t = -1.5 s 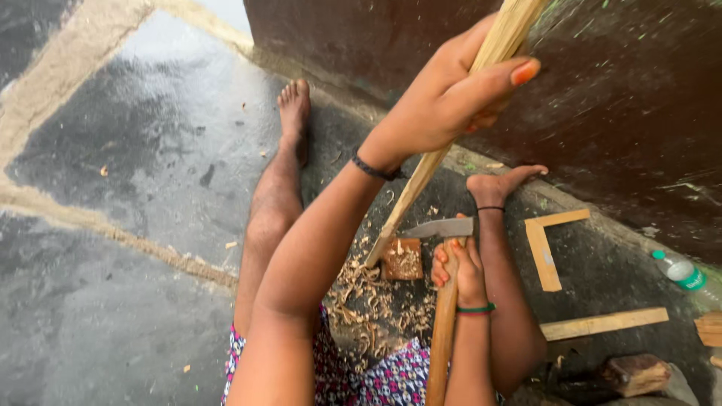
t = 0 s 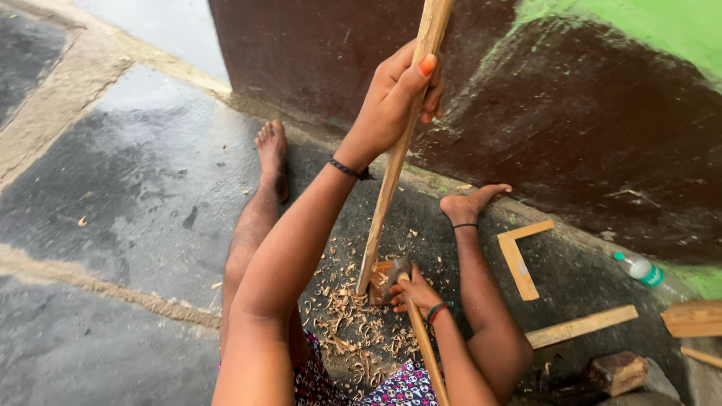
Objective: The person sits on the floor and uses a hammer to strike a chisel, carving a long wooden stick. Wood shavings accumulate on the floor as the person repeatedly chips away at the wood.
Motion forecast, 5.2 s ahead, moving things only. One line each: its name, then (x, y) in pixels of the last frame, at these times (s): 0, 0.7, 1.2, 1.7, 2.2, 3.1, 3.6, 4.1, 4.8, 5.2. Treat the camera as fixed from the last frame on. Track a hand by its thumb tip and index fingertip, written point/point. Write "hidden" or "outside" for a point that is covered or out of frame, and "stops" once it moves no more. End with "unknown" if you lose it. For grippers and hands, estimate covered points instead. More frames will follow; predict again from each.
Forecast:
long wooden stick: (402, 141) (419, 146) (425, 165) (433, 190) (430, 182) (433, 177) (439, 175) (433, 181) (439, 180) (464, 180)
hammer-like adze with wooden handle: (416, 321) (412, 318) (492, 300) (510, 336) (450, 315) (495, 329) (492, 318) (461, 307) (462, 306) (474, 314)
left hand: (431, 58)/(436, 77) (464, 81)/(473, 72) (478, 105)/(491, 91) (489, 149)/(492, 141) (484, 134)/(492, 120) (487, 133)/(490, 121) (496, 133)/(500, 118) (479, 139)/(491, 108) (493, 132)/(501, 124) (530, 147)/(527, 130)
right hand: (399, 281)/(401, 265) (398, 286)/(401, 267) (497, 256)/(514, 198) (518, 301)/(540, 229) (448, 271)/(466, 223) (497, 298)/(523, 235) (493, 283)/(516, 225) (458, 251)/(474, 208) (453, 259)/(463, 211) (462, 272)/(466, 234)

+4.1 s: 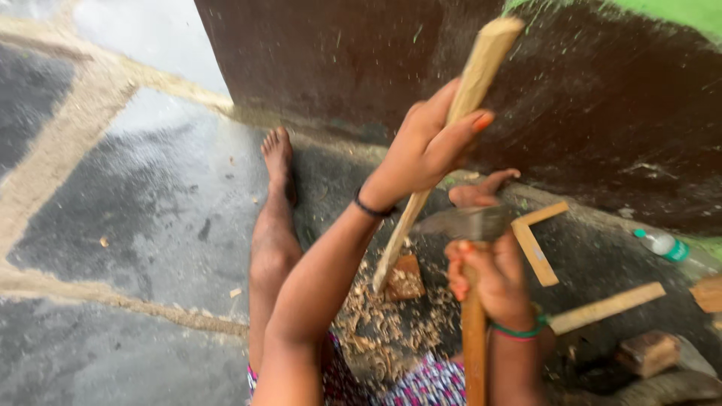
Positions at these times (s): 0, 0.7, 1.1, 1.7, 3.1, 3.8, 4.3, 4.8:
long wooden stick: (434, 167) (441, 165) (465, 163) (457, 162) (455, 162) (468, 165) (445, 162) (454, 154)
hammer-like adze with wooden handle: (473, 291) (474, 290) (487, 297) (527, 310) (469, 298) (463, 299) (530, 298) (506, 288)
left hand: (478, 120)/(487, 88) (492, 112)/(499, 103) (530, 124)/(527, 107) (509, 123)/(511, 109) (509, 120)/(510, 108) (509, 116)/(513, 94) (501, 112)/(509, 96) (502, 108)/(512, 93)
right hand: (466, 235)/(479, 191) (461, 243)/(468, 195) (471, 256)/(473, 218) (529, 284)/(544, 221) (452, 260)/(462, 218) (448, 252)/(456, 212) (536, 269)/(563, 212) (512, 255)/(522, 210)

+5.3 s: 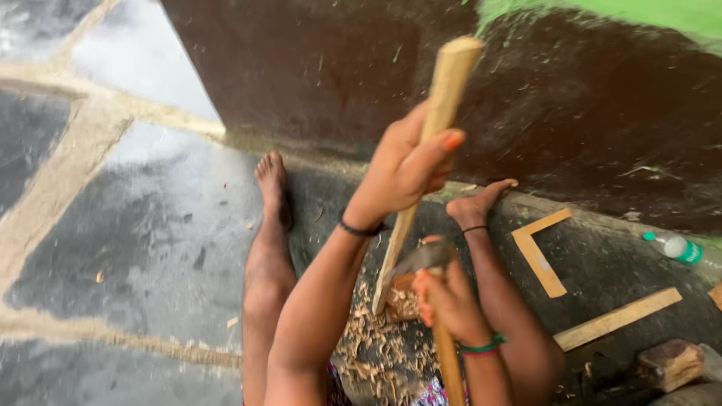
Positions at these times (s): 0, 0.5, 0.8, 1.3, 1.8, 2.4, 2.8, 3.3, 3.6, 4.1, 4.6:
long wooden stick: (413, 186) (431, 187) (415, 186) (421, 195) (422, 192) (415, 187) (398, 172) (379, 180) (405, 184) (394, 199) (389, 199)
hammer-like adze with wooden handle: (440, 316) (448, 326) (466, 323) (443, 333) (447, 329) (472, 331) (449, 335) (429, 334) (425, 339) (438, 342) (438, 344)
left hand: (454, 140)/(462, 99) (474, 143)/(483, 117) (453, 131)/(461, 119) (465, 151)/(471, 120) (468, 145)/(479, 115) (454, 131)/(461, 118) (419, 101)/(427, 88) (380, 118)/(378, 125) (400, 123)/(410, 117) (413, 144)/(414, 143) (419, 124)/(425, 99)
right hand: (419, 267)/(421, 245) (429, 279)/(437, 241) (453, 281)/(457, 238) (421, 279)/(425, 244) (430, 283)/(435, 248) (457, 290)/(463, 246) (437, 294)/(441, 268) (409, 295)/(412, 284) (407, 299)/(413, 281) (413, 302)/(414, 286) (414, 299)/(417, 283)

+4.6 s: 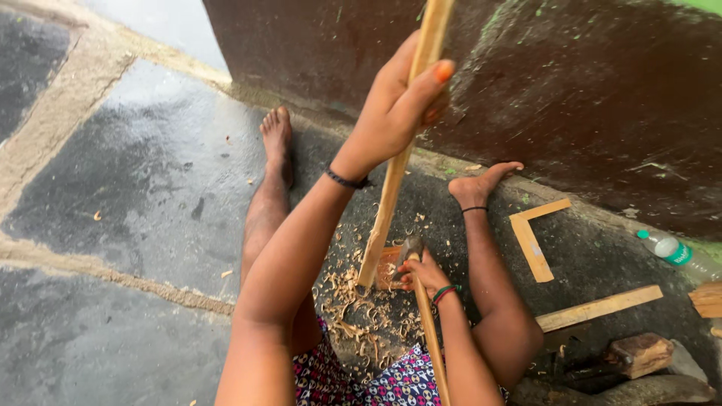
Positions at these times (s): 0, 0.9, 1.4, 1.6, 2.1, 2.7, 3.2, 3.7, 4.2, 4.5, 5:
long wooden stick: (399, 152) (442, 146) (431, 149) (411, 141) (426, 147) (459, 137) (444, 131) (437, 136) (432, 129) (433, 131) (457, 122)
hammer-like adze with wooden handle: (424, 307) (419, 306) (432, 305) (467, 285) (499, 285) (478, 286) (443, 280) (440, 269) (530, 279) (449, 267) (464, 271)
left hand: (441, 73)/(451, 47) (495, 76)/(483, 82) (500, 77)/(482, 76) (469, 63)/(455, 64) (498, 98)/(507, 56) (528, 103)/(536, 45) (513, 89)/(515, 35) (526, 79)/(526, 38) (505, 76)/(502, 22) (503, 86)/(507, 30) (525, 79)/(527, 38)
right hand: (407, 263)/(411, 248) (403, 266)/(408, 252) (415, 255)/(418, 235) (457, 231)/(460, 208) (506, 244)/(520, 183) (485, 255)/(496, 203) (438, 233)/(449, 197) (434, 217)/(437, 190) (536, 254)/(545, 200) (445, 221)/(442, 205) (452, 229)/(453, 196)

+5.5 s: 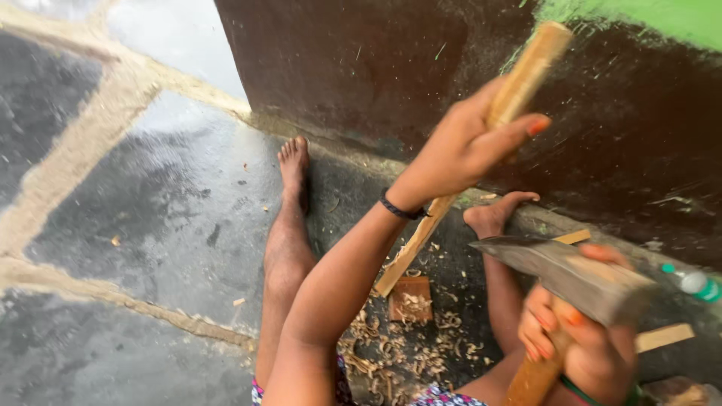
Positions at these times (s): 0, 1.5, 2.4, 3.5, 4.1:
long wooden stick: (465, 169) (489, 169) (481, 186) (482, 170) (470, 174)
hammer-like adze with wooden handle: (558, 327) (521, 324) (468, 325) (530, 342) (545, 337)
left hand: (537, 126)/(539, 67) (566, 144)/(567, 101) (550, 161)/(556, 105) (561, 135)/(557, 95) (553, 127)/(550, 85)
right hand: (580, 322)/(593, 251) (529, 299)/(541, 240) (453, 271)/(459, 236) (544, 318)/(562, 256) (565, 324)/(580, 258)

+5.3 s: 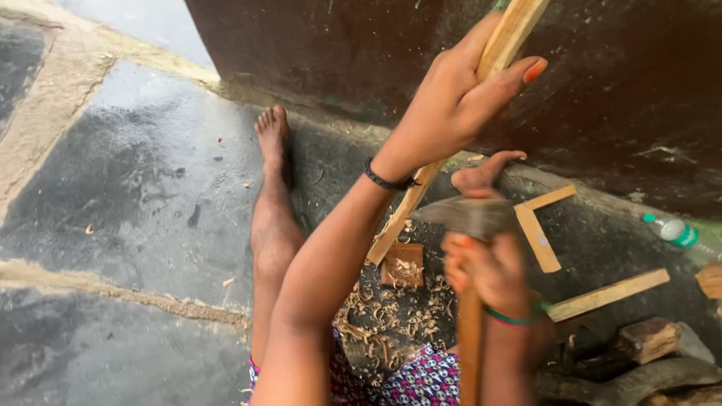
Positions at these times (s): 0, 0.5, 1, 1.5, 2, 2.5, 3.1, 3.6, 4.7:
long wooden stick: (446, 138) (459, 136) (468, 134) (452, 134) (446, 139) (446, 140) (452, 140) (457, 138) (395, 142)
hammer-like adze with wooden handle: (472, 284) (451, 284) (486, 288) (532, 291) (458, 286) (436, 288) (465, 285) (435, 293) (433, 285)
left hand: (527, 74)/(521, 49) (551, 80)/(552, 33) (553, 78)/(554, 29) (531, 73)/(531, 11) (532, 72)/(531, 16) (531, 71)/(533, 1) (544, 78)/(546, 28) (548, 80)/(549, 19) (450, 28)/(458, 45)
right hand: (467, 243)/(473, 200) (440, 236)/(445, 202) (457, 236)/(470, 196) (552, 268)/(572, 204) (452, 241)/(459, 207) (417, 240)/(419, 212) (456, 246)/(460, 208) (416, 242)/(420, 212) (410, 239)/(412, 210)

